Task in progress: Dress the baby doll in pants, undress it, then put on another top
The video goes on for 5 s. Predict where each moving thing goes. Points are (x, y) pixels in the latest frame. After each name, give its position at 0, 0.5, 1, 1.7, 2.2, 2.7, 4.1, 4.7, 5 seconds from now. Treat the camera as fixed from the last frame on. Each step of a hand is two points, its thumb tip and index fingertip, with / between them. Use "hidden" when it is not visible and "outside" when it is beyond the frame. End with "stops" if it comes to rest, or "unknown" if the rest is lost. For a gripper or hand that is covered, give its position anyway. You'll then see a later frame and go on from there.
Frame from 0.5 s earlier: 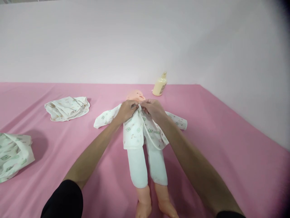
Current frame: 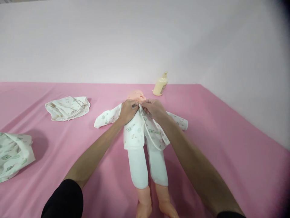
left hand: (139, 105)/(141, 110) (140, 104)/(140, 111) (140, 106)/(143, 106) (139, 108)/(144, 107) (138, 104)/(140, 108) (138, 106)/(137, 111) (140, 106)/(139, 110) (135, 104)/(137, 104) (136, 104)/(136, 105)
right hand: (141, 104)/(142, 106) (140, 104)/(141, 106) (140, 104)/(141, 105) (141, 105)/(140, 106) (142, 107)/(140, 103) (142, 108)/(140, 104) (143, 109)/(142, 109) (148, 105)/(152, 109) (143, 112)/(149, 112)

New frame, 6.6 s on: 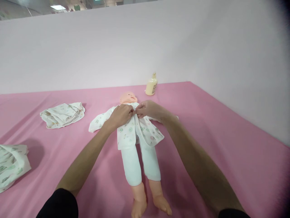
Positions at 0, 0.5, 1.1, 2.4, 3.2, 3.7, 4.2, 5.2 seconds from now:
left hand: (131, 112)/(130, 118) (133, 108)/(133, 112) (134, 110)/(134, 109) (133, 109)/(132, 112) stops
right hand: (137, 114)/(138, 114) (136, 109)/(138, 112) (134, 111)/(136, 111) (134, 110)/(136, 111) (135, 108)/(136, 108) (136, 106)/(138, 107) (137, 107)/(139, 107) (133, 110)/(132, 108)

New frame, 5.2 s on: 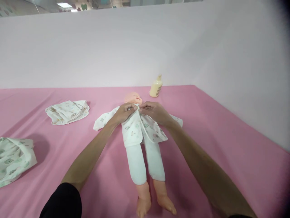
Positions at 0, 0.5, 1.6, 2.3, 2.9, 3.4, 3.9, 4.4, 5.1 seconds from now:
left hand: (138, 107)/(138, 112) (137, 107)/(137, 113) (137, 108)/(134, 114) (137, 110)/(139, 114) (138, 111)/(134, 117) (138, 110)/(134, 115) stops
right hand: (140, 110)/(138, 108) (139, 110)/(139, 109) (140, 111)/(140, 115) (141, 109)/(139, 111) (140, 111)/(138, 109) (140, 111)/(138, 109) (140, 111)/(140, 113) (141, 111)/(139, 112) (143, 112)/(142, 117)

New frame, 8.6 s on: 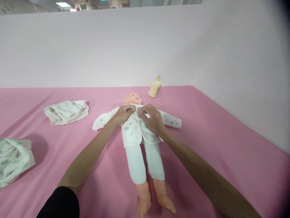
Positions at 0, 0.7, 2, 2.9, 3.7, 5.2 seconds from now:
left hand: (137, 109)/(136, 113) (138, 109)/(138, 113) (139, 107)/(136, 115) (135, 109)/(135, 111) (140, 133)/(137, 124) (143, 121)/(138, 126)
right hand: (140, 112)/(138, 110) (140, 112)/(137, 112) (141, 113)/(137, 112) (141, 116)/(144, 119) (142, 125)/(139, 116) (143, 118)/(142, 114)

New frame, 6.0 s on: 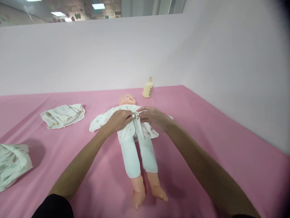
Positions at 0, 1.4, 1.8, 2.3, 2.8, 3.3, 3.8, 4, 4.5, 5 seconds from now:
right hand: (138, 115)/(137, 112) (139, 115)/(138, 112) (139, 114)/(137, 112) (139, 114)/(138, 112) (139, 113)/(138, 115) (138, 113)/(136, 117) (136, 112)/(134, 117) (136, 113)/(134, 118) (136, 115)/(136, 118) (136, 115)/(137, 118)

